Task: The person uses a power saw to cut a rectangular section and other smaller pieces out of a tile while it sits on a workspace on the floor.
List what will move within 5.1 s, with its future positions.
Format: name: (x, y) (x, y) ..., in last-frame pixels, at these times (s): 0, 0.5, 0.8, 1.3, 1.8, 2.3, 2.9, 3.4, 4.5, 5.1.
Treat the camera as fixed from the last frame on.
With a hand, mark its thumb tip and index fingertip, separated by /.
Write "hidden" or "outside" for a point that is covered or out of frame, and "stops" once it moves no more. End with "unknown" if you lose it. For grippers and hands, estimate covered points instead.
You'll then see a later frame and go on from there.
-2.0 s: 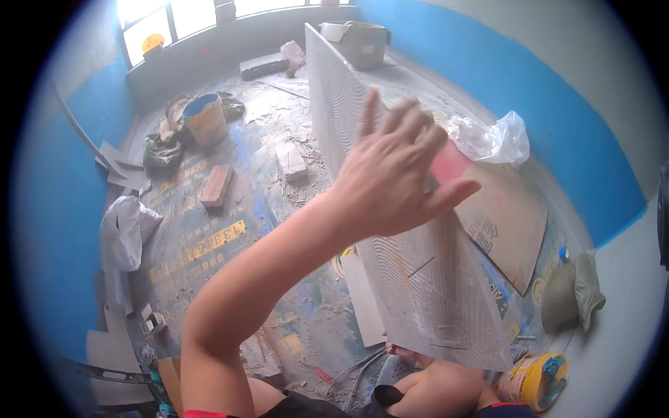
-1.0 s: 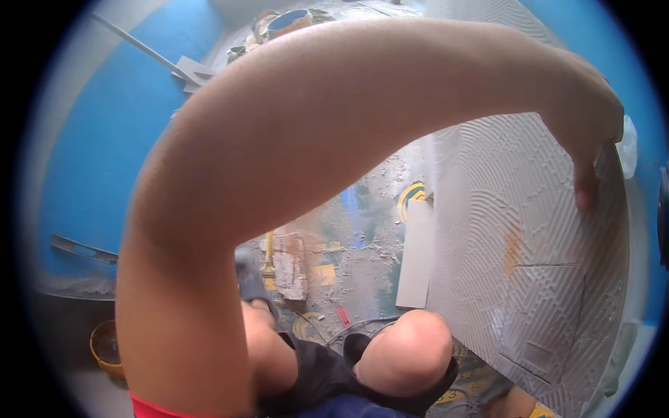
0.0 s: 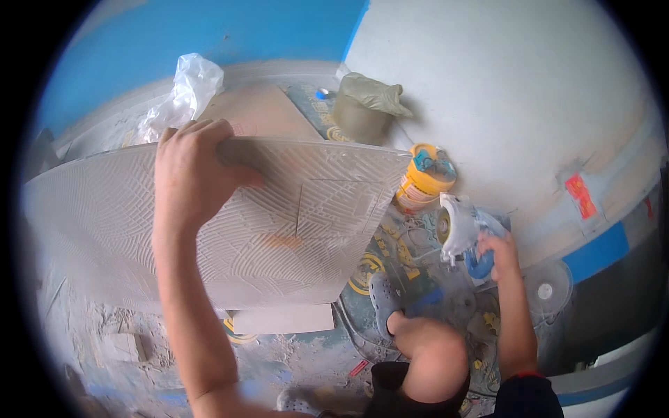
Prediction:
large gray tile: (225, 230) (213, 230) (212, 230) (204, 231) (208, 230) (162, 228) (158, 237) (156, 231) (160, 236) (154, 232)
power saw with blue handle: (468, 234) (479, 259) (451, 236) (422, 239) (418, 236) (414, 236) (410, 237) (410, 235) (431, 244) (364, 234)
left hand: (243, 178)/(224, 150) (248, 161)/(231, 133) (245, 163)/(228, 131) (249, 160)/(230, 126) (254, 159)/(234, 126) (257, 159)/(236, 126) (260, 158)/(239, 122) (259, 154)/(238, 126) (269, 163)/(244, 134) (269, 162)/(251, 138)
right hand: (487, 236)/(486, 232) (508, 291)/(510, 275) (464, 282)/(472, 267) (428, 290)/(436, 276) (425, 285)/(433, 270) (423, 286)/(429, 272) (415, 284)/(420, 272) (416, 283)/(421, 269) (439, 297)/(447, 278) (377, 293)/(386, 276)

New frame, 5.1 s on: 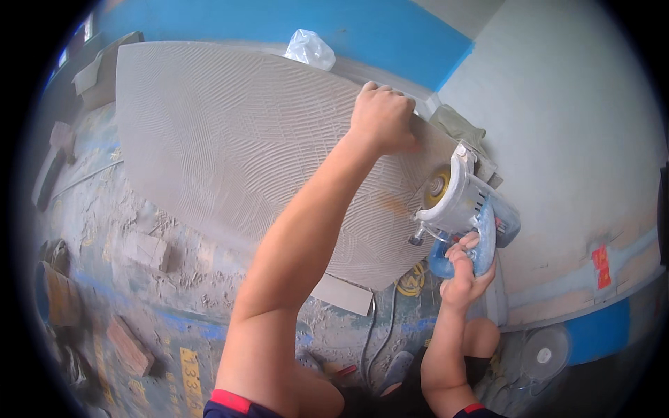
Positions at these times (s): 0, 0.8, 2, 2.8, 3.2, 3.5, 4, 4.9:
large gray tile: (282, 152) (276, 151) (305, 150) (349, 167) (351, 168) (352, 169) (349, 171) (346, 174)
power saw with blue handle: (467, 209) (462, 212) (451, 312) (416, 272) (422, 257) (425, 256) (422, 255) (404, 249)
left hand: (410, 142)/(403, 121) (414, 134)/(409, 119) (410, 143)/(401, 117) (395, 141)/(386, 113) (394, 139)/(384, 114) (394, 139)/(384, 115) (391, 139)/(382, 113) (398, 145)/(387, 115)
right hand: (463, 254)/(471, 244) (454, 255)/(463, 244) (480, 333)/(480, 321) (428, 315)/(428, 306) (427, 301)/(429, 292) (426, 299)/(429, 291) (411, 297)/(420, 286) (384, 293)/(398, 279)

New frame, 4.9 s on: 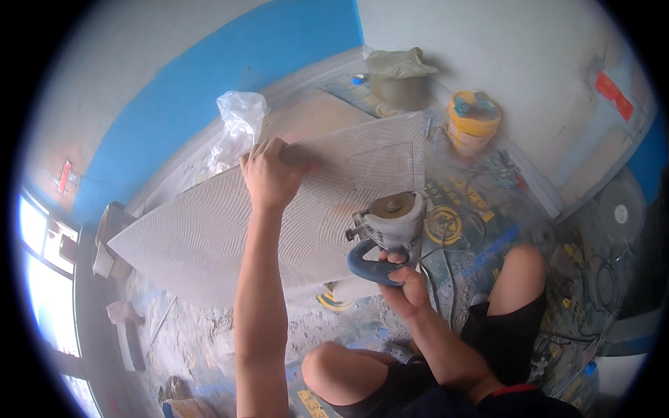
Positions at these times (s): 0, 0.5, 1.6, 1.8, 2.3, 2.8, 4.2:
large gray tile: (293, 219) (291, 219) (292, 223) (293, 222) (289, 226) (280, 228) (285, 216)
power saw with blue handle: (389, 232) (378, 236) (405, 194) (398, 194) (396, 196) (378, 204) (453, 221)
left hand: (312, 165)/(286, 151) (313, 164)/(288, 152) (304, 165)/(284, 155) (304, 168)/(285, 157) (304, 167)/(286, 158) (299, 166)/(287, 157) (301, 149)/(291, 143)
right hand: (393, 279)/(399, 260) (381, 282)/(388, 262) (420, 252)/(426, 234) (414, 250)/(420, 232) (408, 251)/(414, 230) (380, 258)/(390, 236) (477, 257)/(473, 237)

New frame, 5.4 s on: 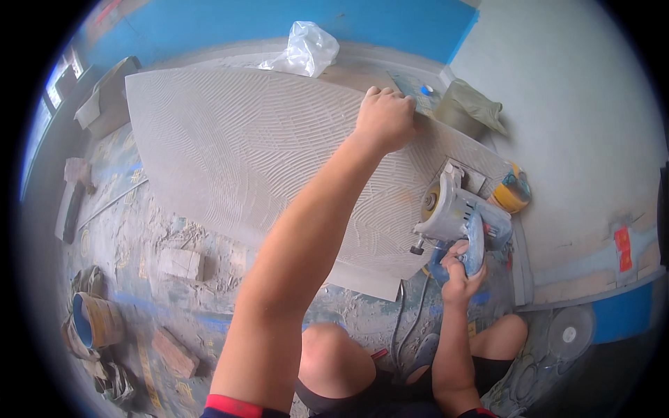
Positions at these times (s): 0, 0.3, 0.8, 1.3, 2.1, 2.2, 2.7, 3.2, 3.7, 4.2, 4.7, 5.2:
large gray tile: (287, 167) (288, 163) (287, 161) (360, 177) (417, 200) (414, 206) (356, 283) (273, 325) (252, 340) (259, 320) stops
power saw with blue handle: (462, 217) (460, 217) (459, 222) (557, 247) (478, 283) (480, 284) (486, 273) stops
left hand: (412, 125)/(405, 115) (413, 126)/(406, 116) (412, 126)/(404, 117) (401, 132)/(395, 117) (427, 166)/(366, 155) (426, 174)/(364, 170) (324, 279)/(283, 255) (292, 410)/(256, 384) outside/(266, 409) (310, 398)/(287, 387) (305, 386)/(298, 380) (302, 383)/(291, 391)
right hand: (454, 261)/(462, 250) (450, 259)/(456, 249) (456, 267)/(460, 260) (575, 272)/(574, 260) (496, 282)/(494, 278) (504, 286)/(504, 277) (481, 244)/(477, 245) (345, 296)/(355, 290) (349, 289)/(354, 288) (365, 253)/(370, 250) (368, 247)/(376, 242) (373, 243)/(382, 237)

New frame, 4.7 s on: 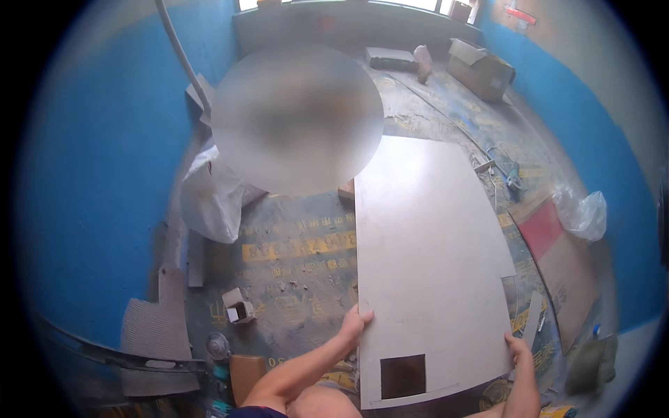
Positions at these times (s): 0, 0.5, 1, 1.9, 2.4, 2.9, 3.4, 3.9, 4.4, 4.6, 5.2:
large gray tile: (429, 266) (433, 262) (459, 252) (452, 212) (468, 206) (408, 283) (429, 273) (501, 249) (504, 182) (487, 124) (484, 103)
power saw with blue handle: outside outside outside outside outside outside outside outside outside (552, 404) (513, 342)
left hand: (372, 310)/(373, 303) (375, 307)/(356, 298) (392, 312)/(369, 294) (385, 320)/(376, 299) (444, 117)/(441, 108) (399, 126)/(384, 145) (477, 83)/(443, 106) (512, 138)/(476, 144) (508, 168)/(488, 176) (528, 179)/(505, 180) (544, 187)/(523, 178)
right hand: (505, 332)/(503, 340) (516, 330)/(515, 339) (549, 327)/(553, 342) (508, 398)/(527, 393) outside outside outside outside unknown

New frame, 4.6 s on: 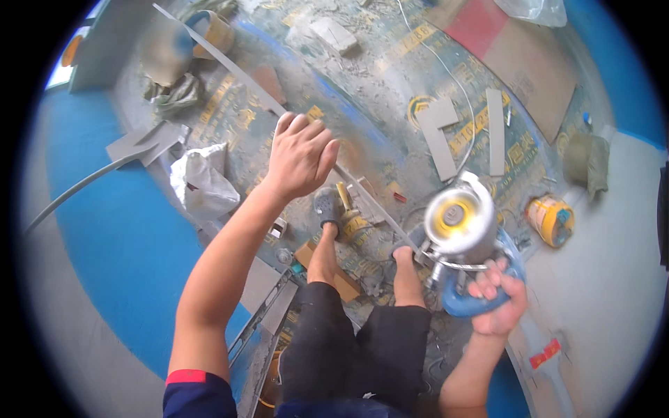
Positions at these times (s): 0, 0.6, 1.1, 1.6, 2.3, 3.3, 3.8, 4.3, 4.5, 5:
large gray tile: (287, 117) (275, 100) (279, 99) (273, 97) (271, 102) (269, 100) (350, 146) (394, 115) (397, 110) (392, 122)
power saw with blue handle: (467, 242) (400, 192) (393, 190) (394, 193) (389, 190) (399, 199) (515, 307) (495, 321) (477, 307) (457, 282)
left hand: (338, 142)/(322, 150) (358, 136)/(338, 134) (359, 136)/(336, 134) (357, 140)/(335, 138) (357, 138)/(335, 138) (353, 145)/(332, 140) (356, 141)/(345, 135) (418, 76)/(405, 64) (441, 67)/(421, 55) (443, 71)/(430, 60)
right hand: (509, 276)/(507, 265) (443, 209)/(440, 204) (436, 201)/(434, 199) (437, 203)/(436, 205) (433, 200)/(432, 200) (445, 214)/(441, 210) (539, 324)/(535, 326) (506, 334)/(504, 335) (486, 324)/(485, 324) (462, 298)/(461, 295)

